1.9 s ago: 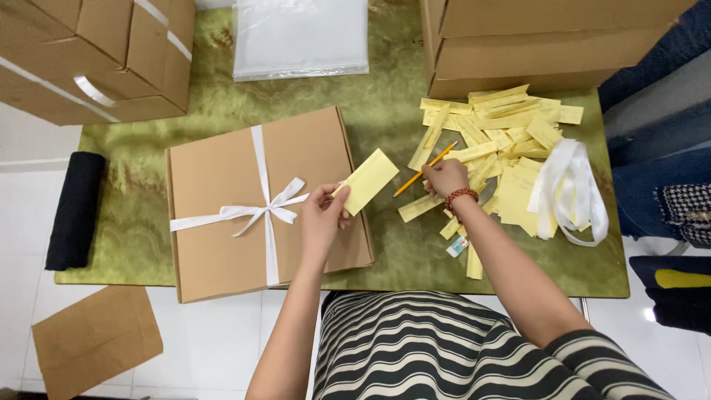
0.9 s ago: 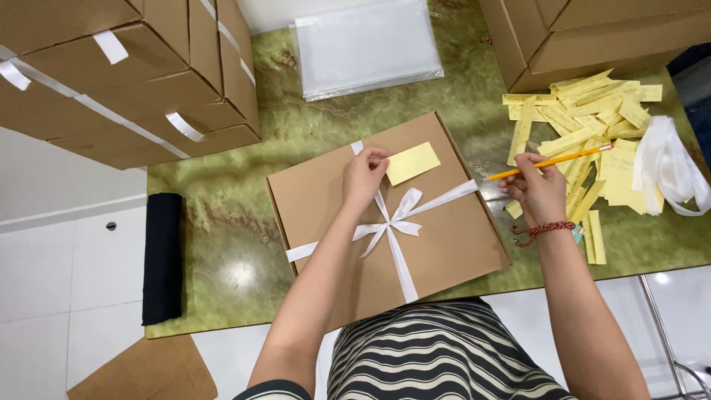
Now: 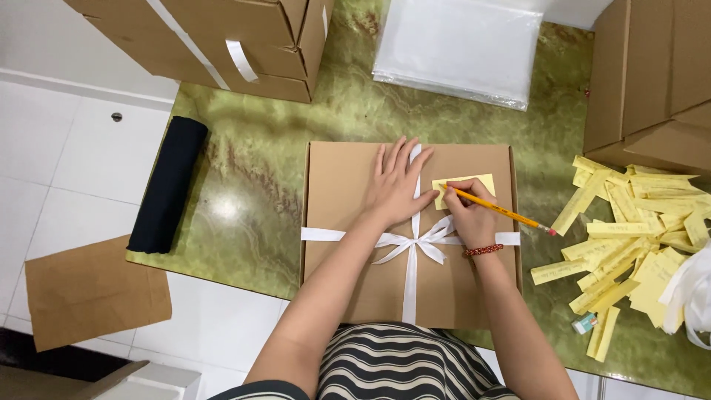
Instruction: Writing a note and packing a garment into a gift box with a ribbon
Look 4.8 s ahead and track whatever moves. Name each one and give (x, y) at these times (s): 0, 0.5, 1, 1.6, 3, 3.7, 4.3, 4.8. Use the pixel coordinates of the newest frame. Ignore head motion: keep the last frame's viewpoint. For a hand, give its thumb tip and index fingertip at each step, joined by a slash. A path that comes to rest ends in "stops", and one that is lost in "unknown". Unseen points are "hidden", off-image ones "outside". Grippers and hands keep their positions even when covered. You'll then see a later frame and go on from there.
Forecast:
orange pencil: (498, 209) (495, 207) (496, 208) (501, 208) (513, 205) stops
right hand: (449, 189)/(450, 184) (447, 188)/(446, 183) (449, 189)/(448, 183) (451, 188)/(451, 183) (460, 189)/(461, 182) (462, 187)/(461, 183) (464, 190)/(464, 185) (467, 188)/(467, 185)

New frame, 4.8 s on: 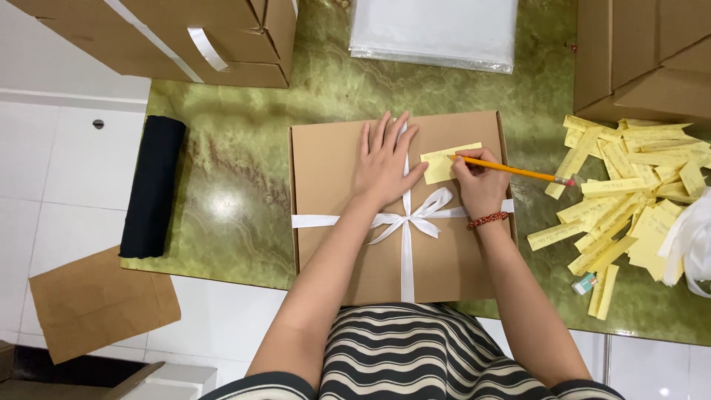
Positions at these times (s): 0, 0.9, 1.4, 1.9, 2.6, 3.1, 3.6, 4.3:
orange pencil: (510, 169) (513, 170) (515, 171) (514, 170) (522, 168) (526, 169) (528, 168) (532, 172)
right hand: (457, 159)/(457, 155) (460, 157)/(460, 153) (464, 156)/(464, 152) (461, 154)/(463, 150) (466, 155)/(467, 150) (473, 155)/(473, 151) (475, 154)/(475, 151) (479, 151)/(480, 148)

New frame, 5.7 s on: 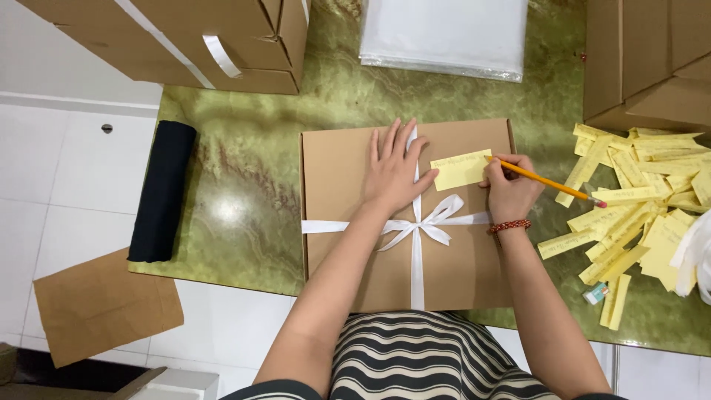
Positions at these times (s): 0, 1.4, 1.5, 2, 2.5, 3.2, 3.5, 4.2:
orange pencil: (544, 180) (501, 182) (504, 181) (508, 180) (551, 180) (508, 180) (511, 179) (516, 179)
right hand: (493, 160)/(494, 156) (446, 172)/(444, 166) (450, 171)/(447, 166) (454, 172)/(452, 166) (489, 159)/(488, 154) (454, 173)/(453, 166) (456, 173)/(456, 168) (461, 172)/(460, 169)

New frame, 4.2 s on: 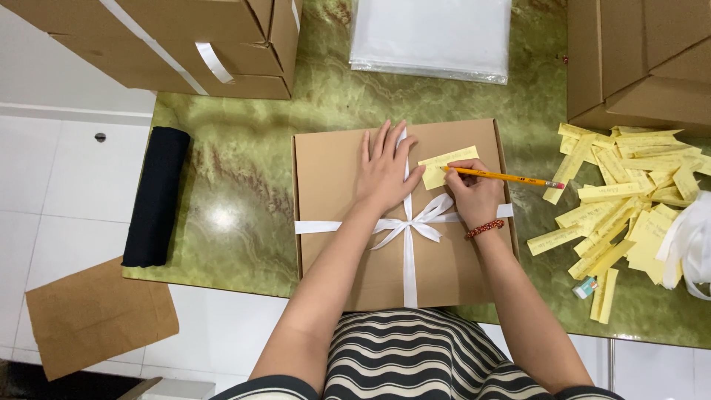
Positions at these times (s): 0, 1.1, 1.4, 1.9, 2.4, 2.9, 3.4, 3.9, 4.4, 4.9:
orange pencil: (503, 177) (506, 176) (509, 178) (511, 177) (509, 178) (548, 177) (513, 180) (534, 177) (508, 178) (537, 177)
left hand: (423, 168)/(414, 142) (423, 166)/(414, 141) (423, 167)/(414, 142) (423, 168)/(414, 141) (423, 167)/(414, 141) (420, 166)/(413, 136) (418, 168)/(415, 140) (417, 167)/(427, 154) stops
right hand: (450, 171)/(449, 168) (456, 168)/(455, 166) (457, 168)/(457, 164) (457, 169)/(458, 165) (458, 167)/(459, 163) (488, 154)/(489, 150) (458, 167)/(459, 161) (478, 160)/(477, 155) (456, 163)/(457, 157) (483, 152)/(486, 146)

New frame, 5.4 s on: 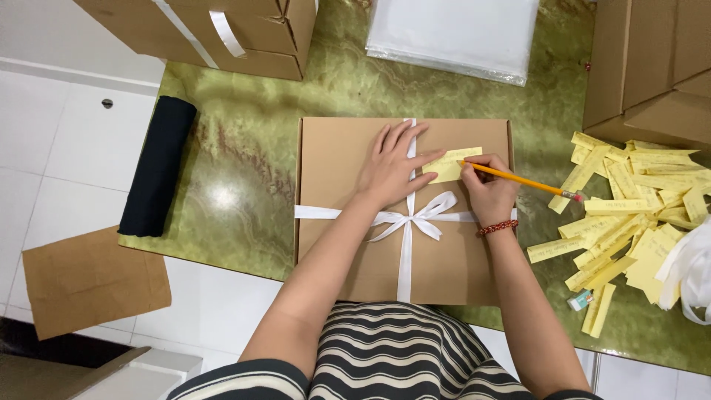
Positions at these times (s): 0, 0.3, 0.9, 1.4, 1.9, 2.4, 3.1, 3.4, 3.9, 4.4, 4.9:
orange pencil: (520, 180) (521, 180) (540, 187) (519, 180) (518, 179) (521, 177) (524, 177) (526, 177) (532, 178) stops
right hand: (466, 165)/(466, 160) (467, 166)/(466, 160) (495, 153)/(498, 148) (465, 165)/(464, 161) (466, 166)/(464, 162) (467, 165)/(466, 161) (472, 165)/(470, 160) (474, 164)/(473, 160) (480, 162)/(479, 158) (476, 162)/(475, 158) (482, 163)/(480, 159)

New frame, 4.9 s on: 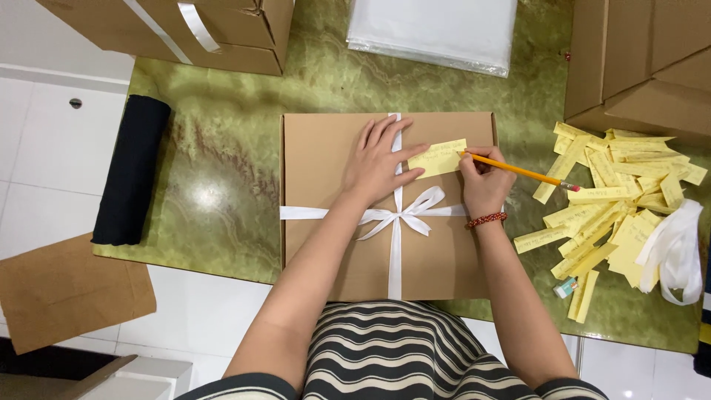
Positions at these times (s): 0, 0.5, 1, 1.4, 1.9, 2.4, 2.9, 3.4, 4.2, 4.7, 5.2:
yellow paper note: (438, 158) (437, 158) (437, 158) (438, 158) (438, 158) (438, 157) (440, 161) (437, 162) (435, 159) (430, 181) (408, 202)
orange pencil: (518, 170) (521, 171) (522, 170) (522, 171) (523, 172) (533, 172) (583, 209) (558, 221) stops
left hand: (423, 171)/(427, 148) (423, 171)/(426, 149) (422, 170)/(426, 149) (423, 170)/(425, 149) (422, 170)/(426, 148) (421, 170)/(427, 147) (420, 173)/(424, 149) (418, 173)/(423, 148) (418, 169)/(419, 137) (402, 136)/(402, 117) (373, 136)/(377, 122)
right hand: (468, 156)/(466, 152) (471, 155)/(471, 152) (472, 154)/(473, 151) (473, 154)/(474, 150) (475, 154)/(475, 150) (473, 150)/(473, 147) (527, 210)/(529, 230) (530, 174)/(537, 174) (461, 151)/(465, 140) (453, 170)/(455, 159) (433, 185)/(434, 174)

